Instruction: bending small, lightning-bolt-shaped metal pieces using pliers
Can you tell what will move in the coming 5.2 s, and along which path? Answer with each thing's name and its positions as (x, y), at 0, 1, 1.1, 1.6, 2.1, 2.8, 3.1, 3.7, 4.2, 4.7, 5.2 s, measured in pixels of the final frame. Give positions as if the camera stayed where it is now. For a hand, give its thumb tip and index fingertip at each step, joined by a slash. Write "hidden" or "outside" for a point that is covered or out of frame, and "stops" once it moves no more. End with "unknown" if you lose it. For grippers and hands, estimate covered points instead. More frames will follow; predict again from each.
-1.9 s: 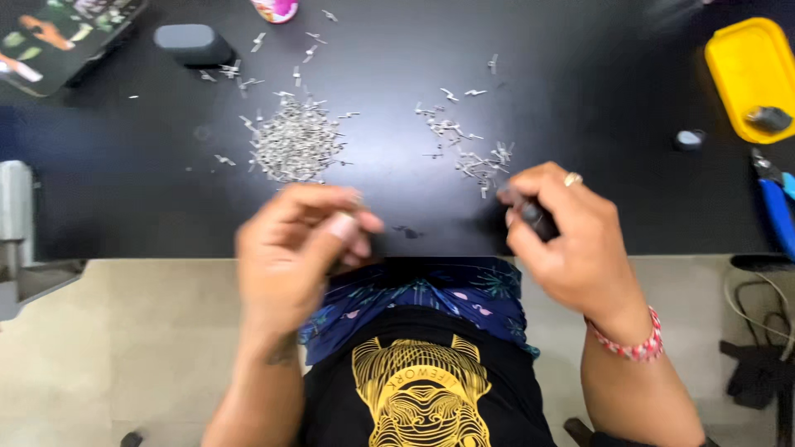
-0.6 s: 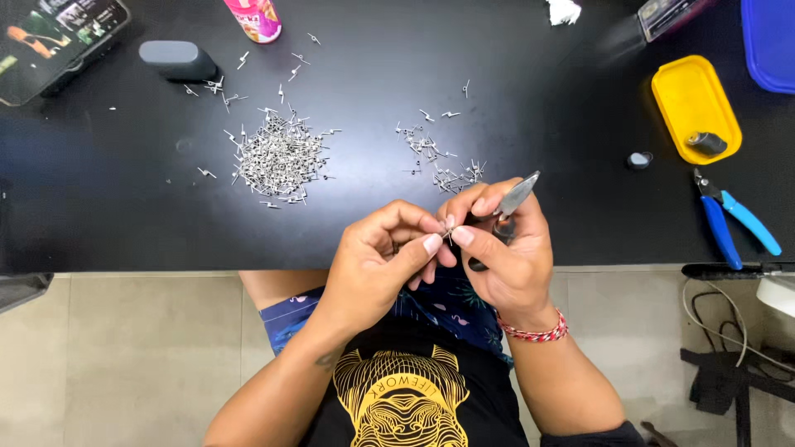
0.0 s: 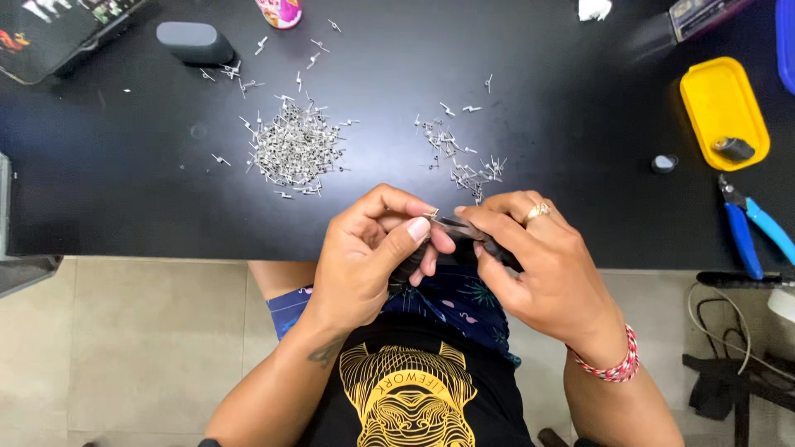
black-handled pliers: (478, 237) (475, 248) (473, 250) (469, 259) (506, 242) (541, 167) (572, 158) (514, 207) (518, 213) (476, 239) (478, 237)
black-handled pin tool with yellow collar: (409, 258) (401, 238) (398, 243) (387, 263) (358, 264) (371, 217) (425, 233) (429, 246) (419, 251) (407, 258) (403, 262)
small lightning-bolt metal piece: (434, 216) (429, 216) (428, 224) (422, 234) (375, 208) hidden hidden hidden hidden hidden hidden
small lightning-bolt metal piece: hidden hidden hidden hidden hidden hidden (513, 179) (465, 233) (437, 213) (431, 216) (428, 217)
left hand: (424, 223)/(429, 221) (426, 234)/(426, 210) (432, 243)/(419, 218) (423, 250)/(416, 237) (370, 223)/(371, 216) (379, 223)/(380, 177) (446, 229)/(458, 202) (454, 240)/(453, 222) (428, 221)/(435, 214) (424, 222)/(426, 221) (421, 223)/(424, 220)
right hand: (484, 242)/(461, 215) (487, 259)/(463, 230) (483, 263)/(457, 236) (475, 263)/(450, 243) (500, 248)/(485, 233) (526, 168)/(525, 151) (523, 164)/(550, 154) (470, 230)/(497, 219) (497, 229)/(493, 211) (479, 248)/(451, 225) (487, 239)/(464, 218)

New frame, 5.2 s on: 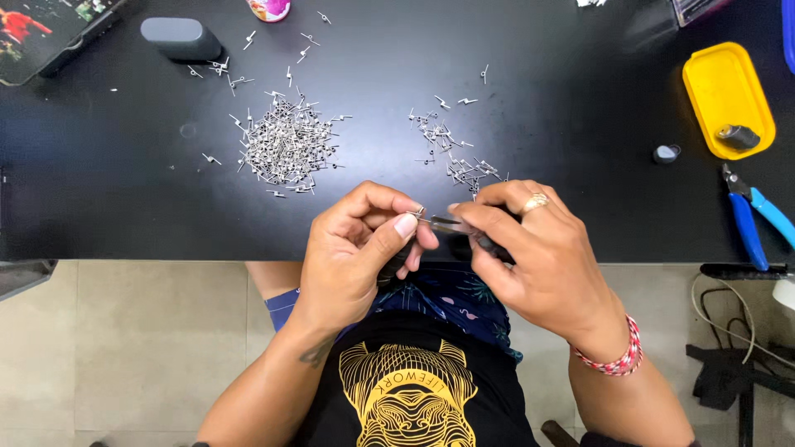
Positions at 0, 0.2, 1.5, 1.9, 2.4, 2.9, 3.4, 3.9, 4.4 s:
black-handled pliers: (472, 233) (471, 239) (466, 261) (540, 220) (497, 181) (508, 222) (509, 215) (493, 222) (464, 239)
black-handled pin tool with yellow collar: (395, 261) (395, 268) (388, 284) (343, 266) (318, 216) (403, 250) (402, 252) (396, 251) (383, 269)
small lightning-bolt metal piece: (420, 214) (422, 217) (415, 249) hidden hidden hidden hidden hidden hidden
small lightning-bolt metal piece: hidden hidden hidden hidden hidden (461, 215) (448, 231) (442, 233) (407, 214)
left hand: (412, 220)/(415, 217) (419, 232)/(428, 209) (406, 252)/(409, 239) (357, 225)/(362, 215) (325, 220)/(323, 190) (444, 238)/(463, 224) (441, 238)/(439, 235) (437, 237)/(426, 231) (394, 224)/(407, 218)
right hand: (480, 235)/(456, 214) (478, 241)/(456, 220) (468, 258)/(448, 251) (527, 224)/(517, 211) (510, 195)/(502, 179) (472, 215)/(486, 211) (459, 228)/(480, 220) (449, 236)/(468, 232) (468, 242)/(443, 217)

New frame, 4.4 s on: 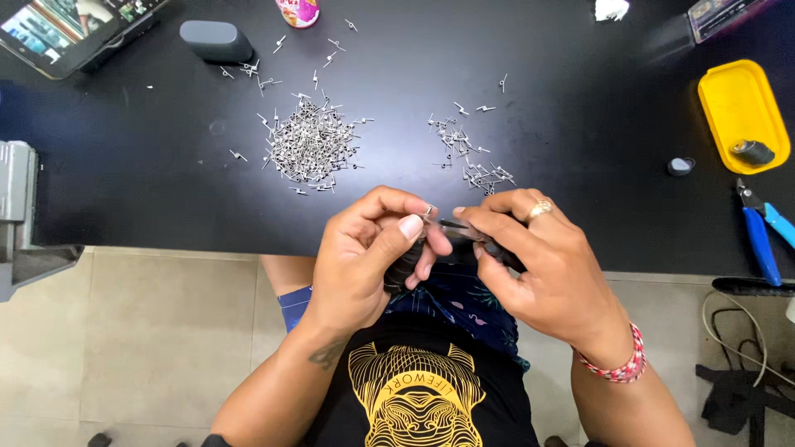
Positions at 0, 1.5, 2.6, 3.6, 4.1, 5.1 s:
black-handled pliers: (482, 241) (464, 258) (480, 255) (567, 195) (542, 188) (487, 243)
black-handled pin tool with yellow collar: (404, 266) (389, 261) (387, 272) (252, 191) (387, 227) (394, 260)
small lightning-bolt metal piece: (429, 214) (415, 233) (410, 234) hidden hidden hidden
left hand: (416, 222)/(428, 217) (405, 222)/(409, 237) (408, 243)/(403, 206) (234, 146)/(239, 153) (399, 224)/(408, 208) (410, 220)/(414, 217)
right hand: (486, 244)/(463, 218) (471, 268)/(442, 244) (487, 256)/(461, 232) (559, 203)/(555, 192) (524, 183)/(526, 171) (493, 245)/(467, 218)

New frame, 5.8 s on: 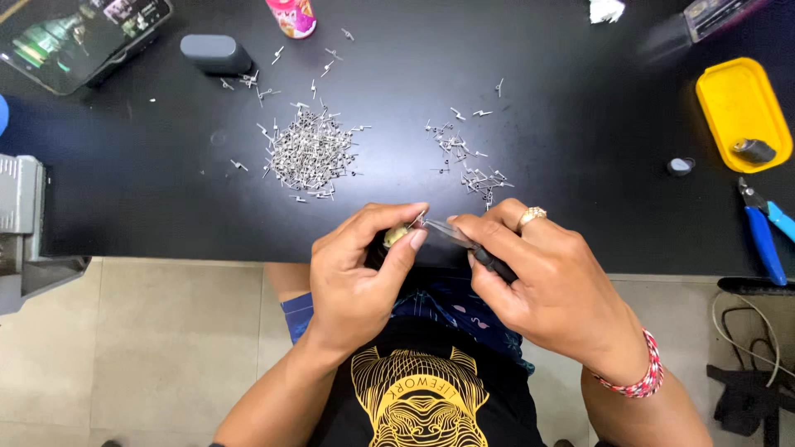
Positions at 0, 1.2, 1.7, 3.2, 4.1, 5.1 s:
black-handled pliers: (473, 248) (535, 228) (417, 178) (462, 239) (461, 254) (455, 271)
black-handled pin tool with yellow collar: (391, 240) (328, 252) (336, 217) (382, 264) (374, 263) hidden
small lightning-bolt metal piece: hidden hidden hidden (401, 213) (411, 231) (407, 261)
left hand: (419, 233)/(420, 211) (336, 205)/(333, 199) (349, 226)/(346, 193) (395, 225)/(394, 221) (406, 247)/(404, 239) (400, 265)/(399, 262)
right hand: (482, 260)/(456, 230) (519, 231)/(512, 217) (452, 180)/(431, 175) (472, 244)/(445, 218) (469, 259)/(438, 237) (464, 269)/(434, 251)

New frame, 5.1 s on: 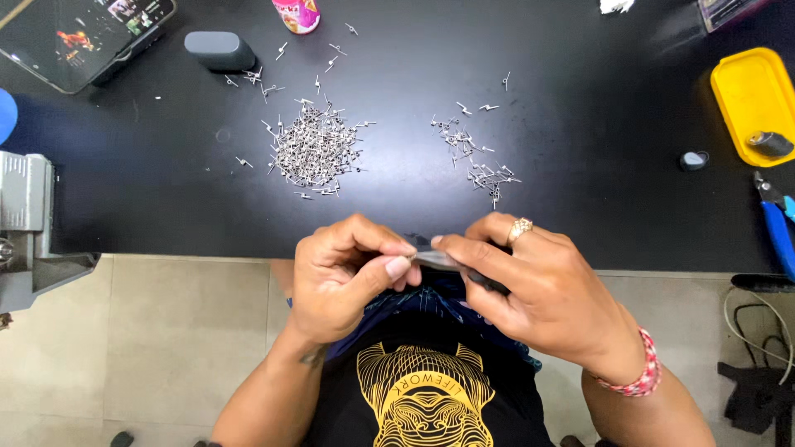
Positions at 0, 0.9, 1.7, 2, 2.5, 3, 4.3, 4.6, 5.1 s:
black-handled pliers: (461, 267) (503, 193) (546, 216) (526, 229) (492, 242) (488, 243) (484, 258) (496, 254) (473, 279)
black-handled pin tool with yellow collar: hidden (328, 234) (448, 249) (432, 253) (411, 263) (408, 272) (412, 274) (399, 260) (366, 239)
small lightning-bolt metal piece: hidden hidden (493, 236) (482, 238) (436, 213) (437, 217) (433, 237) (425, 232) (421, 273)
left hand: (406, 261)/(404, 257) (329, 199)/(333, 186) (480, 245)/(484, 239) (474, 246)/(471, 233) (428, 222)/(431, 219) (432, 234)/(446, 206) (425, 243)/(425, 241) (420, 239)/(417, 208) (416, 276)/(412, 271)
right hand: (471, 264)/(440, 247) (533, 196)/(506, 194) (503, 232)/(520, 223) (489, 244)/(500, 226) (497, 247)/(472, 220) (491, 248)/(467, 225) (490, 261)/(461, 241) (500, 253)/(474, 229) (485, 270)/(458, 256)

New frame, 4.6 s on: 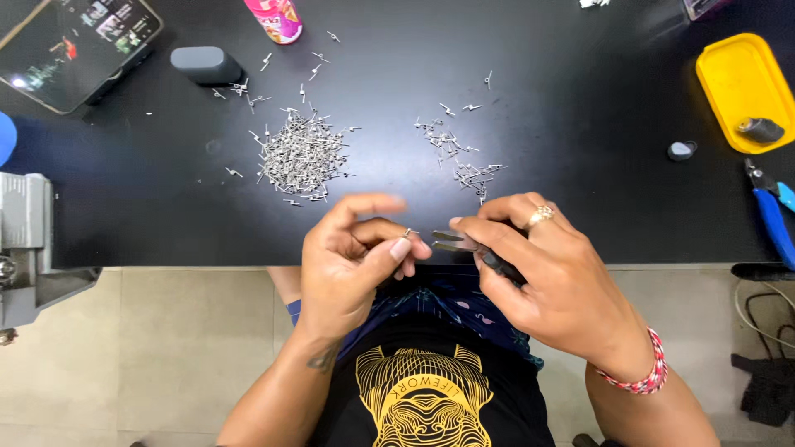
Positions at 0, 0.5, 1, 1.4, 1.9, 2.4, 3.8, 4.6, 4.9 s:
black-handled pliers: (479, 251) (457, 277) (565, 218) (499, 179) (529, 193) (508, 209) (466, 261) (469, 249) (466, 255)
black-handled pin tool with yellow collar: (385, 261) (352, 242) (320, 224) (295, 210) (422, 240) (414, 248) (390, 274) hidden hidden
small lightning-bolt metal piece: (410, 232) (406, 272) hidden hidden hidden hidden hidden hidden hidden
small lightning-bolt metal piece: hidden hidden hidden hidden (469, 213) (440, 208) (417, 247) (418, 238) (416, 241)
left hand: (405, 239)/(402, 209) (400, 276)/(396, 271) (287, 219)/(257, 209) (300, 203)/(298, 191) (457, 227)/(468, 211) (430, 213)/(438, 204) (413, 234)/(434, 223) (412, 246)/(409, 240) (410, 248)/(406, 244)
right hand: (484, 250)/(457, 227) (470, 267)/(441, 255) (551, 216)/(553, 211) (515, 183)/(497, 172) (480, 209)/(501, 195) (477, 223)/(479, 204) (467, 260)/(447, 248) (476, 249)/(450, 223) (477, 249)/(451, 232)

